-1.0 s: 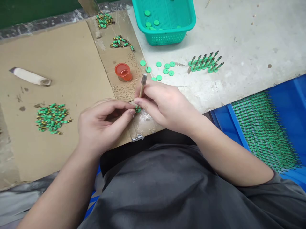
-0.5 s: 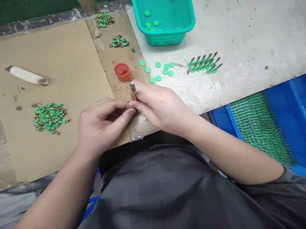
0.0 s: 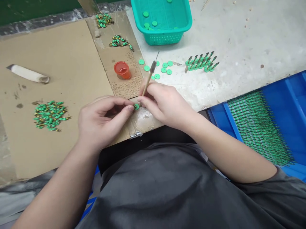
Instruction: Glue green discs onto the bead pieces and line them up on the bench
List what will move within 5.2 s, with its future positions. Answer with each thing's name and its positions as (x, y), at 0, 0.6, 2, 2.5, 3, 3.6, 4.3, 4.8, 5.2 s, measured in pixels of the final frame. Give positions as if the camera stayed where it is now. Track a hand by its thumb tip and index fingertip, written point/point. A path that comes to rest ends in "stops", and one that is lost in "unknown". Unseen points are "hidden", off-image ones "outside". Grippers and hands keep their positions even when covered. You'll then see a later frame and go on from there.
wooden glue applicator stick with needle tip: (150, 76) (144, 86) (142, 94) (172, 90) (168, 100) (191, 111) (226, 112) (229, 112) (224, 97)
green and gold bead piece: (135, 106) (135, 108) hidden (112, 106) (49, 126) (160, 87) (195, 63) (199, 61) (191, 60)
green disc: (137, 107) (137, 109) hidden (119, 110) (66, 139) (163, 93) hidden hidden (191, 66)
left hand: (131, 106)/(132, 106) (132, 105)/(133, 106) (131, 106)/(133, 108) (108, 102)/(105, 107) unknown
right hand: (135, 99)/(137, 102) (130, 104)/(131, 106) (129, 103)/(128, 108) (146, 98)/(156, 107) (144, 105)/(150, 114) (172, 112)/(173, 118) (215, 111)/(211, 117) (217, 111)/(214, 117) (222, 113)/(219, 120)

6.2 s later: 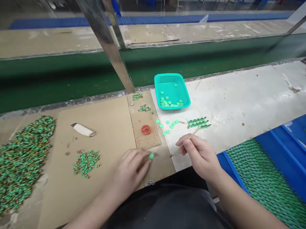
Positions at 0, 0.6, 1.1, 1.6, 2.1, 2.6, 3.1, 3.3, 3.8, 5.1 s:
wooden glue applicator stick with needle tip: (184, 143) (186, 151) (178, 131) (158, 120) (156, 123) (158, 124) (174, 161) (172, 168) (171, 166) (165, 137)
left hand: (149, 160)/(151, 156) (152, 156)/(152, 155) (146, 170)/(151, 161) (147, 175)/(152, 164) (146, 175)/(153, 164) (147, 175)/(152, 164) (148, 175)/(155, 164) (149, 176)/(154, 167) (148, 176)/(155, 167) (151, 175)/(154, 158)
right hand: (179, 141)/(176, 148) (171, 155)/(175, 148) (161, 136)/(167, 137) (143, 126)/(148, 134) (142, 127)/(148, 134) (142, 128)/(148, 135) (157, 159)/(156, 161) (154, 162)/(154, 165) (153, 162)/(152, 164) (151, 138)/(151, 140)

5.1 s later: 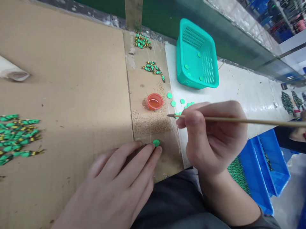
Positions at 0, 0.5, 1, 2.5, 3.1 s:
wooden glue applicator stick with needle tip: (234, 120) (194, 81) (192, 81) (213, 164) (228, 155)
left hand: (150, 174)/(160, 149) (150, 175)/(158, 151) (151, 172)/(158, 149) (148, 181)/(159, 157) (151, 173)/(159, 150)
right hand: (181, 117)/(185, 121) (158, 90)/(161, 108) (158, 88)/(162, 105) (168, 149)/(167, 160) (186, 145)/(188, 151)

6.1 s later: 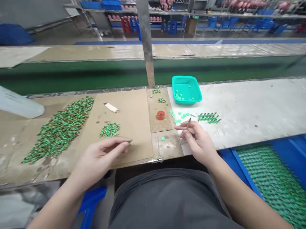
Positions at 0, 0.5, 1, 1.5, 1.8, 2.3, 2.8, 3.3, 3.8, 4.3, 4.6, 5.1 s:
wooden glue applicator stick with needle tip: (187, 126) (183, 131) (186, 129) (189, 128) (189, 128) (185, 126) (182, 129) (172, 125) (177, 123) (177, 118) (176, 118) (172, 121)
green and gold bead piece: (131, 144) (159, 136) (160, 136) (161, 136) stops
left hand: (128, 143)/(124, 144) (163, 132)/(156, 134) (159, 133)/(157, 135) (159, 134)/(160, 135) (162, 136)/(162, 138) stops
right hand: (182, 130)/(181, 128) (180, 133)/(180, 137) (180, 135)/(180, 140) (180, 136)/(181, 140) (180, 136)/(181, 141) (171, 135)/(172, 139) (165, 137)/(166, 138) (164, 135)/(162, 136) (166, 131)/(168, 135) (164, 130)/(166, 133) (163, 131)/(163, 132) (164, 132)/(162, 132)

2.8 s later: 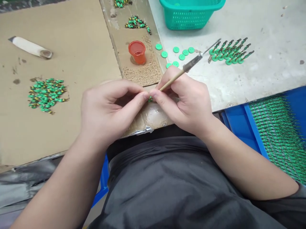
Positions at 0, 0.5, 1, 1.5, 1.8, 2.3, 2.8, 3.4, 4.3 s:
wooden glue applicator stick with needle tip: (182, 72) (160, 64) (170, 55) (170, 49) (167, 49) (158, 55) (213, 70) (205, 77) (212, 83)
green disc: (151, 99) (150, 98) (149, 98) (150, 98) (149, 98) (148, 98) (147, 97) hidden (144, 96)
green and gold bead piece: (149, 97) (148, 96) (148, 95) (148, 96) (148, 96) (146, 95) (143, 94) hidden (135, 79)
left hand: (146, 93)/(146, 97) (142, 93)/(146, 97) (143, 93)/(145, 97) (143, 92)/(145, 95) (144, 92)/(146, 96) (142, 93)/(144, 96) (141, 90)/(138, 94) unknown
right hand: (148, 92)/(151, 96) (143, 89)/(141, 92) (146, 79)/(152, 89) (144, 80)/(150, 88) (142, 82)/(145, 86) (143, 83)/(141, 84) (189, 78)/(189, 89) (183, 78)/(182, 96) (192, 89)/(185, 102)

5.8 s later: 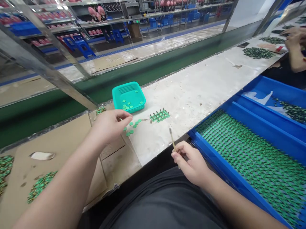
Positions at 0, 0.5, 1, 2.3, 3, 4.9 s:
wooden glue applicator stick with needle tip: (173, 142) (178, 158) (145, 150) (107, 124) (107, 125) (109, 160)
green disc: (131, 132) (125, 146) (117, 162) (116, 166) stops
left hand: (133, 118)/(132, 121) (133, 137)/(132, 139) (111, 164)/(120, 159) (106, 186)/(114, 172) (111, 189)/(118, 175) unknown
right hand: (171, 153)/(173, 156) (169, 159)/(166, 159) (136, 153)/(141, 156) (98, 136)/(101, 140) (97, 137)/(102, 142) (107, 165)/(104, 167)

